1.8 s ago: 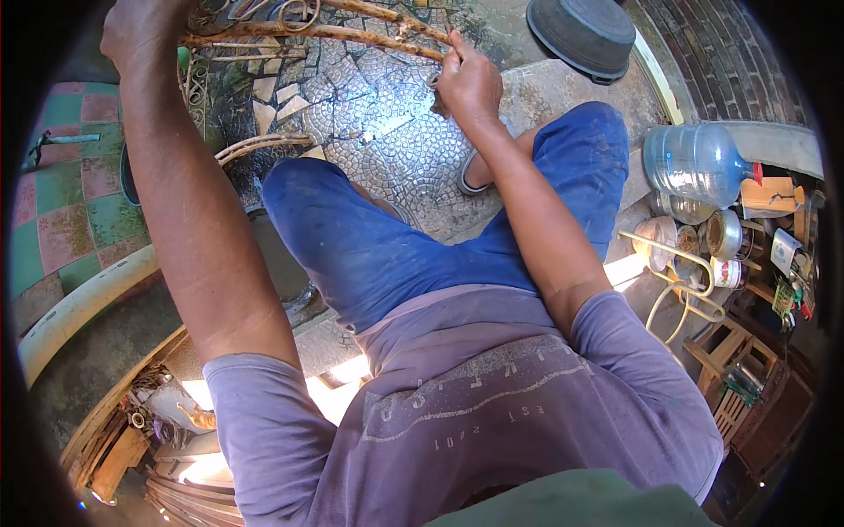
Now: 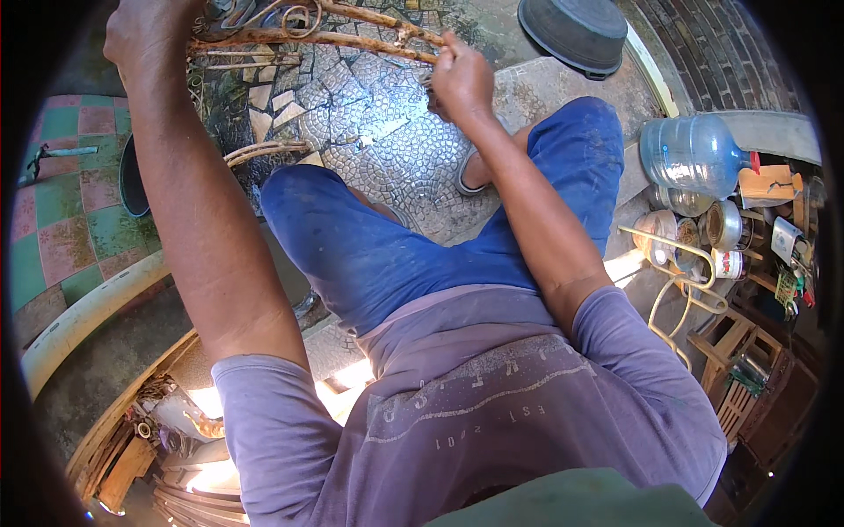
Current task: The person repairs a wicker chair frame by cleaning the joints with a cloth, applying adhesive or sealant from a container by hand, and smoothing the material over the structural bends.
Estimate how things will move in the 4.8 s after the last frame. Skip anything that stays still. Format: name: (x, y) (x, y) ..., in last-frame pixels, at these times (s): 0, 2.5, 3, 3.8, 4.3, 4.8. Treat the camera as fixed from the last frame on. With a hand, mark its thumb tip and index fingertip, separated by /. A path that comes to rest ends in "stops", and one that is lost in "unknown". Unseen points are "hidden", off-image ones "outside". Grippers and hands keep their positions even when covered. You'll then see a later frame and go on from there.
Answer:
wicker-style chair frame with scrollwork: (270, 50) (256, 57) (217, 59) (219, 50) (225, 54) (222, 42)
brown cloth rag: (434, 100) (454, 105) (426, 94) (360, 73) (341, 58) (340, 40)
small dark-handled scraping knife: hidden (462, 59) (364, 38) (379, 22) (358, 8) outside
right hand: (444, 51)/(447, 33) (465, 77)/(466, 56) (386, 56)/(376, 34) (369, 35)/(373, 10) (345, 22)/(345, 0) (341, 2)/outside

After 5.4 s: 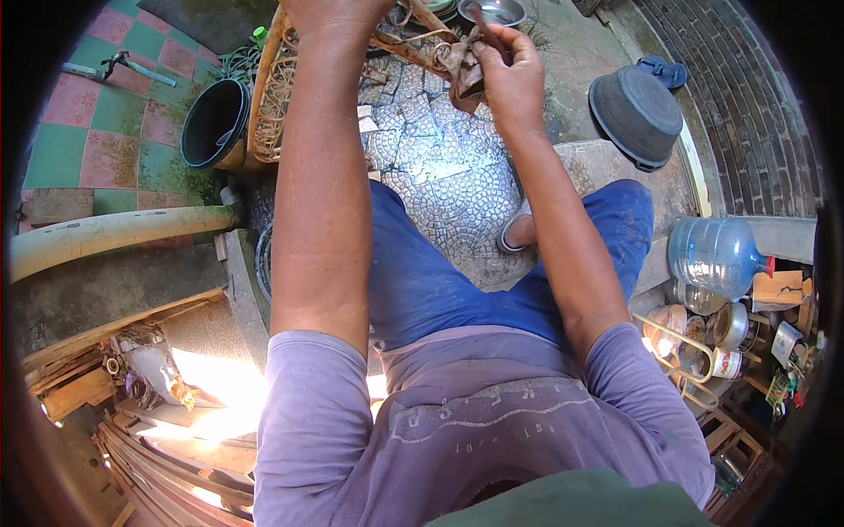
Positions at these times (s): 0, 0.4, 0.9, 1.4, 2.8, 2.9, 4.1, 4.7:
wicker-style chair frame with scrollwork: (369, 46) (371, 47) (379, 51) (376, 46) (379, 21) (387, 15) (402, 23) (392, 30)
brown cloth rag: (463, 74) (468, 119) (456, 107) (457, 93) (452, 48) (464, 44) (446, 71) outside
small dark-handled scraping knife: (489, 36) (491, 73) (478, 75) (480, 44) (472, 18) (486, 16) (476, 47) (502, 50)
right hand: (478, 46)/(483, 30) (483, 84)/(491, 62) (465, 75)/(469, 55) (464, 55)/(472, 35) (471, 28)/(467, 9) (479, 25)/(476, 7) (465, 52)/(471, 38) outside

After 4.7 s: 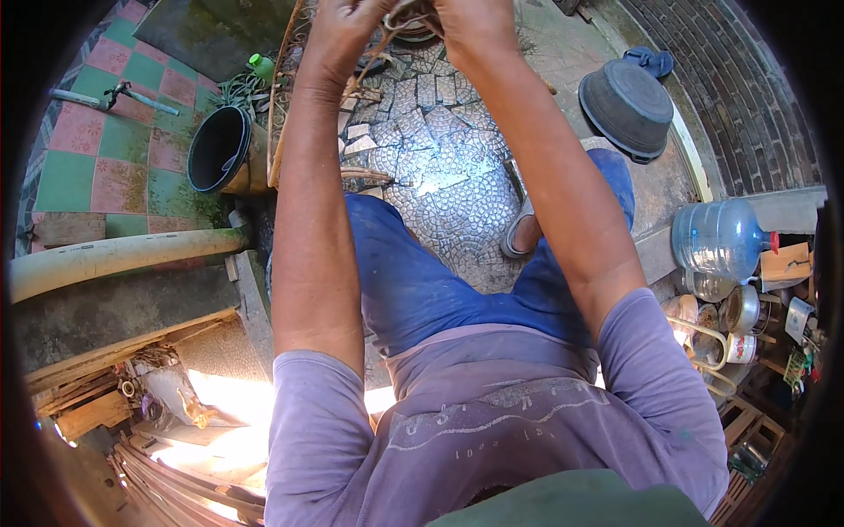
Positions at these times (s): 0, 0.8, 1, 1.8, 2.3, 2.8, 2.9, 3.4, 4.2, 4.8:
wicker-style chair frame with scrollwork: (369, 53) (410, 49) (402, 49) (403, 48) (389, 53) (397, 56) (394, 59) (366, 77) (407, 46) (437, 68)
brown cloth rag: (414, 18) (454, 20) (441, 18) (437, 18) (422, 24) (438, 26) (437, 30) (501, 24) (573, 52) (593, 74)
small dark-handled scraping knife: (476, 58) (505, 59) (486, 61) (487, 64) (487, 94) (494, 78) (488, 79) (536, 19) (585, 70) (607, 88)
left hand: outside outside outside outside outside outside outside outside (554, 38)/(553, 28) (332, 133)/(343, 141)
right hand: outside (504, 75)/(511, 56) (483, 75)/(490, 49) (478, 73)/(487, 47) (488, 98)/(483, 91) (490, 57)/(481, 57) (494, 57)/(481, 55) (541, 31)/(539, 10) (566, 76)/(579, 56) (597, 91)/(602, 74)

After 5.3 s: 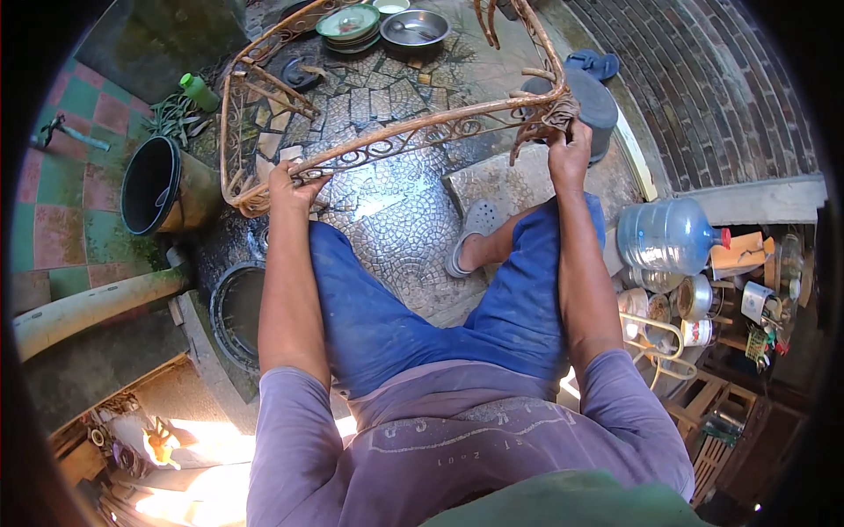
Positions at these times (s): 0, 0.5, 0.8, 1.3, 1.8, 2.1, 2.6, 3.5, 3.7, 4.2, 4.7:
wicker-style chair frame with scrollwork: (393, 95) (408, 101) (386, 107) (383, 114) (376, 123) (376, 124) (388, 128) (313, 167) stops
brown cloth rag: (558, 113) (560, 131) (539, 137) (540, 159) (540, 156) (571, 158) (507, 170) (347, 179) (240, 228) (296, 331) (301, 322)
small dark-handled scraping knife: (568, 130) (569, 147) (550, 149) hidden hidden hidden hidden (397, 160) (440, 172) (457, 243) (465, 257)
left hand: (290, 159)/(302, 157) (297, 167)/(305, 166) (282, 175)/(291, 171) (289, 172)/(295, 171) (284, 161)/(296, 161) (283, 151)/(297, 152) (282, 138)/(278, 155) (328, 177)/(336, 166) (232, 240)/(232, 225) (289, 328)/(291, 328) (307, 324)/(305, 324)
right hand: (556, 131)/(561, 117) (554, 147)/(559, 137) (534, 152)/(535, 142) (526, 166)/(526, 163) (551, 167)/(547, 167) (570, 166)/(562, 159) (512, 178)/(509, 166) (395, 182)/(383, 152) (432, 189)/(429, 151) (451, 255)/(445, 233) (462, 266)/(453, 251)

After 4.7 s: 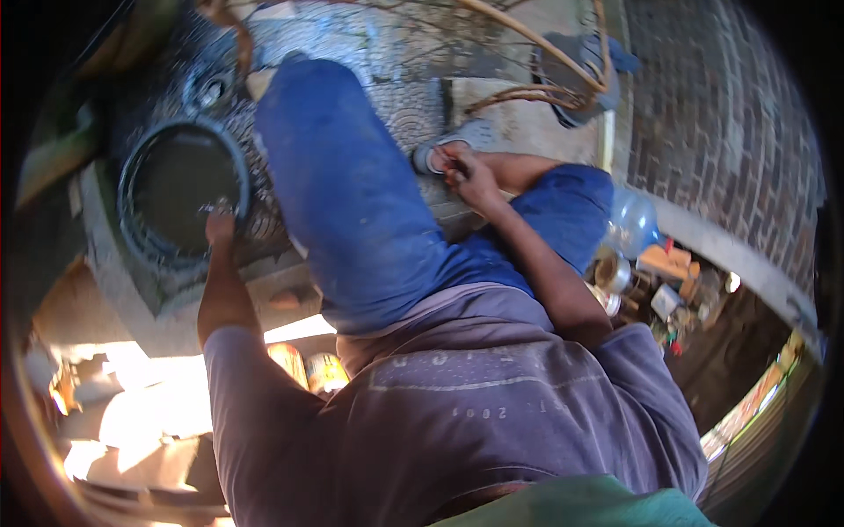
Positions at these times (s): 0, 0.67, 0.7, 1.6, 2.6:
brown cloth rag: (219, 207) (215, 200) (219, 196) hidden (142, 169)
small dark-handled scraping knife: (458, 166) (448, 161) (451, 163) (442, 157) (483, 124)
left hand: (226, 209)/(223, 209) (222, 202)/(220, 204) (223, 201)/(221, 203) (193, 214)/(197, 221) (133, 178)/(138, 168)
right hand: (451, 175)/(444, 156) (443, 172)/(440, 154) (444, 173)/(441, 155) (440, 166)/(435, 147) (471, 127)/(465, 110)

